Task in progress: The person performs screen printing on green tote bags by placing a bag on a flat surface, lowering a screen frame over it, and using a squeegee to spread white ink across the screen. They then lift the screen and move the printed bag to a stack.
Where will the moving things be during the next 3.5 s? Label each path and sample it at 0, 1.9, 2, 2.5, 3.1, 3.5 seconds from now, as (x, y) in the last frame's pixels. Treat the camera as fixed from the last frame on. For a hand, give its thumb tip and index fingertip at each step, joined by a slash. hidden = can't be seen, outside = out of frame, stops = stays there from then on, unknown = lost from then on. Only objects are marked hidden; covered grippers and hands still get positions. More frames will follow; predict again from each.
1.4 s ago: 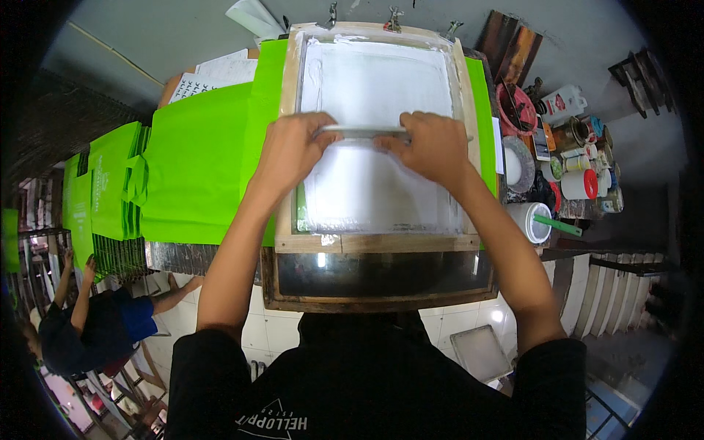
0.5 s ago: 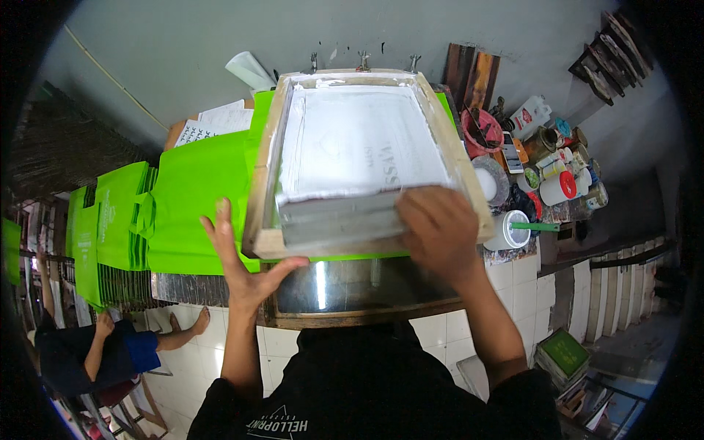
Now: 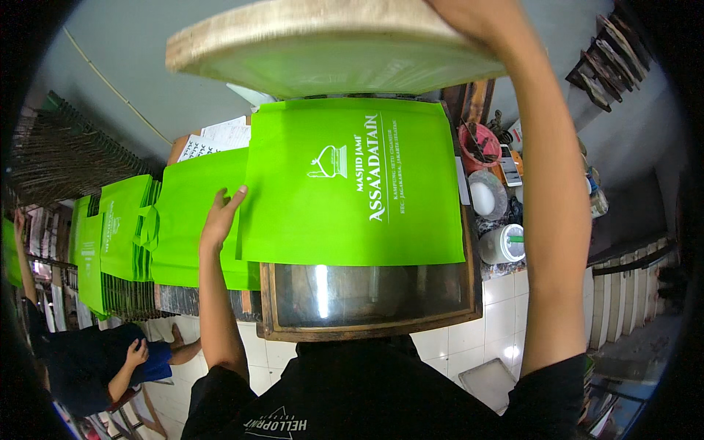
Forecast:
wooden screen printing frame: (347, 53) hidden hidden (388, 33) (364, 41) (351, 34)
green tote bag: (352, 181) (54, 305) stops
green tote bag: (189, 220) (220, 224) (220, 223) (202, 207) (328, 214) (349, 206)
left hand: (244, 191)/(226, 191) (268, 276)/(266, 269) (266, 272)/(264, 267) (199, 238)/(203, 235) (429, 291)/(432, 272) (457, 277)/(456, 257)

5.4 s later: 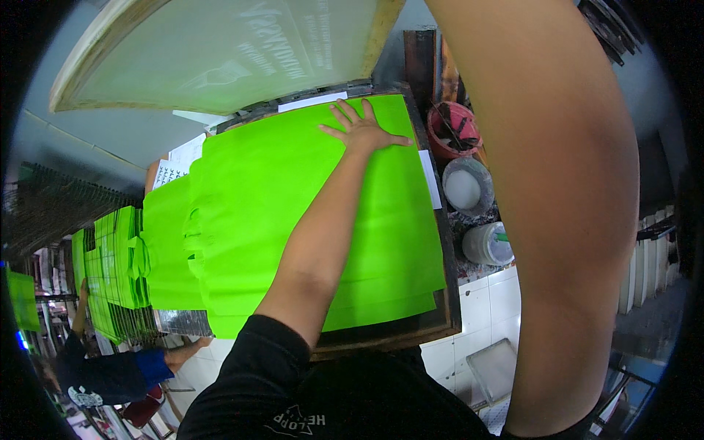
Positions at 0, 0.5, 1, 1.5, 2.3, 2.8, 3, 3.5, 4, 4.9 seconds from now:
metal squeegee: hidden hidden (292, 265) (293, 284) (287, 106) (285, 151) (286, 182) (303, 285) (283, 294) hidden
wooden screen printing frame: hidden (237, 49) (297, 206) (296, 203) (306, 204) (306, 204) (306, 204) (306, 204) (289, 202) (258, 49)
green tote bag: (313, 214) (323, 212) (231, 235) (231, 235) (231, 235) (231, 235) (231, 235) (231, 235) (231, 235) (293, 222)
left hand: (409, 143)/(361, 98) (399, 121)/(359, 87) (299, 312)/(311, 310) (308, 321)/(318, 310) (255, 196)/(260, 182) (265, 161)/(260, 153) (266, 194)/(262, 185) (277, 295)/(271, 282) (247, 316)/(165, 293) (180, 240)/(169, 237)

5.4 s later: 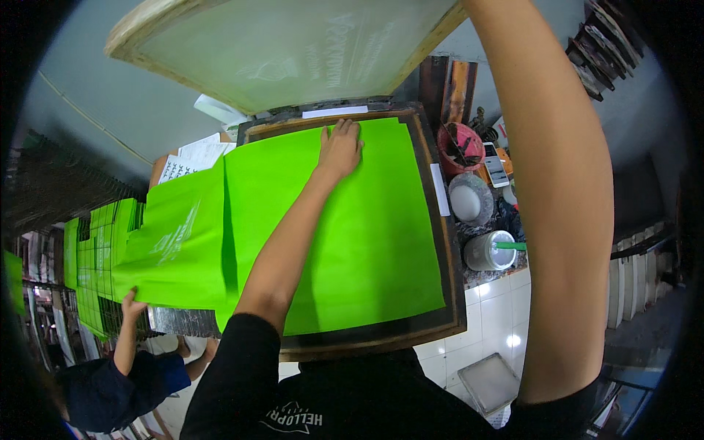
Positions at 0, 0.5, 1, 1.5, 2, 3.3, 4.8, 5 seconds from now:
metal squeegee: hidden hidden outside outside hidden outside outside (261, 37)
wooden screen printing frame: (297, 53) (288, 49) (287, 51) (283, 52) (292, 54) (289, 54) (276, 68) (300, 103)
green tote bag: (336, 231) (327, 226) (329, 227) (329, 225) (329, 223) (330, 223) (328, 229) (225, 244)
left hand: (359, 148)/(354, 130) (364, 129)/(363, 125) (420, 169)/(387, 124) unknown
right hand: outside outside outside outside outside outside outside (316, 42)/(349, 37)

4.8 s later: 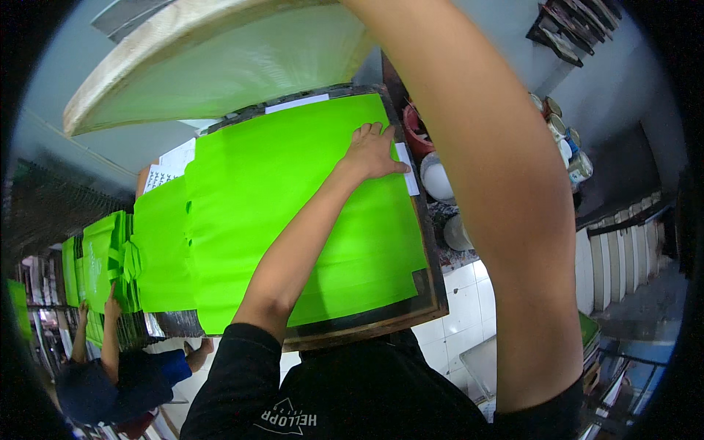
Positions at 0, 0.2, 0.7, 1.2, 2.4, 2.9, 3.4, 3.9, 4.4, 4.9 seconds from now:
metal squeegee: (127, 15) (195, 48) (280, 98) (270, 103) (307, 224) (294, 139) (294, 101) (337, 153) (357, 171) (331, 170)
wooden screen printing frame: (236, 68) (260, 97) (297, 191) stops
green tote bag: (305, 218) (207, 236) stops
left hand: (410, 166)/(397, 127) (330, 166)/(328, 138) (288, 301)/(302, 296) (281, 321)/(248, 304) (259, 322)/(227, 304) (256, 324)/(228, 305) (253, 324)/(230, 304) (249, 315)/(223, 293) stops
right hand: outside (239, 42)/(274, 31) (300, 111)/(310, 101) (272, 114)/(293, 95) (318, 208)/(318, 187) (317, 132)/(311, 124) (305, 108)/(325, 101) (347, 178)/(369, 178) (358, 198)/(384, 206) (325, 183)/(336, 180)

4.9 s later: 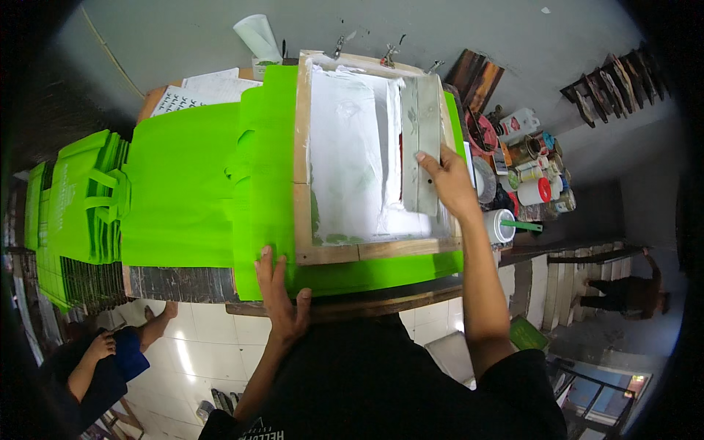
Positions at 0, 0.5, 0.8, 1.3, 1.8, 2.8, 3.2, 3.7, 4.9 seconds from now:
metal squeegee: (421, 143) (376, 134) (377, 228) (373, 198) (357, 92) (361, 87) (368, 131) (378, 230) hidden
wooden screen printing frame: (376, 156) (376, 156) (376, 156) (376, 156) (376, 156) (376, 156) (376, 156) (376, 156) (399, 22)
green tote bag: (267, 181) (267, 181) (267, 181) (267, 181) (267, 181) (267, 181) (267, 181) (267, 181) (409, 167)
left hand: (305, 288)/(279, 257) (302, 285)/(273, 258) (297, 285)/(268, 258) (292, 276)/(261, 245) (281, 282)/(246, 250) (344, 86)/(331, 78) (349, 133)/(331, 122) (352, 235)/(343, 224) (259, 180)/(226, 156)
right hand: (418, 154)/(419, 153) (406, 152)/(408, 146) (416, 229)/(412, 218) (400, 210)/(398, 196) (386, 103)/(385, 97) (377, 96)/(394, 92) (385, 138)/(403, 134) (395, 233)/(414, 221) outside

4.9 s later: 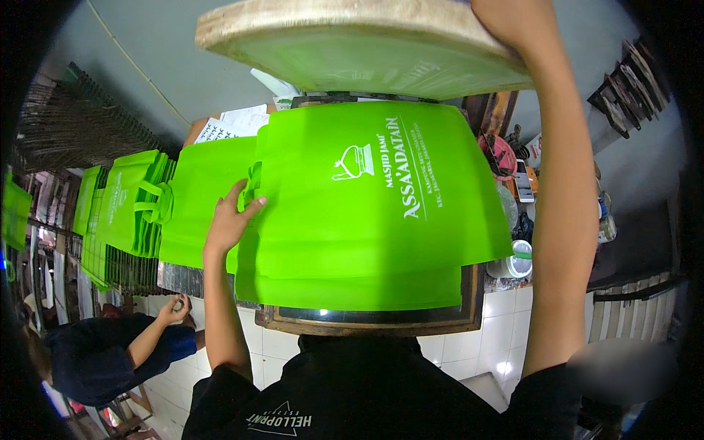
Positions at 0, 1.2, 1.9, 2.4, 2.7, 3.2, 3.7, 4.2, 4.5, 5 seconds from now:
metal squeegee: hidden hidden outside outside outside outside (362, 228) (357, 257) (360, 192) (363, 95)
wooden screen printing frame: (368, 53) (362, 30) (358, 33) (359, 34) (360, 35) (361, 36) (372, 179) stops
green tote bag: (374, 192) (96, 212) stops
green tote bag: (363, 291) (364, 212) (366, 209) (363, 209) (361, 210) (364, 205) (264, 212) stops
left hand: (262, 201)/(242, 180) (389, 132)/(387, 116) (455, 171)/(434, 126) (458, 164)/(426, 117) (458, 162)/(425, 115) (459, 133)/(428, 93) (345, 282)/(354, 284) (345, 290)/(354, 286) (343, 293)/(352, 289) (344, 279)/(361, 281)

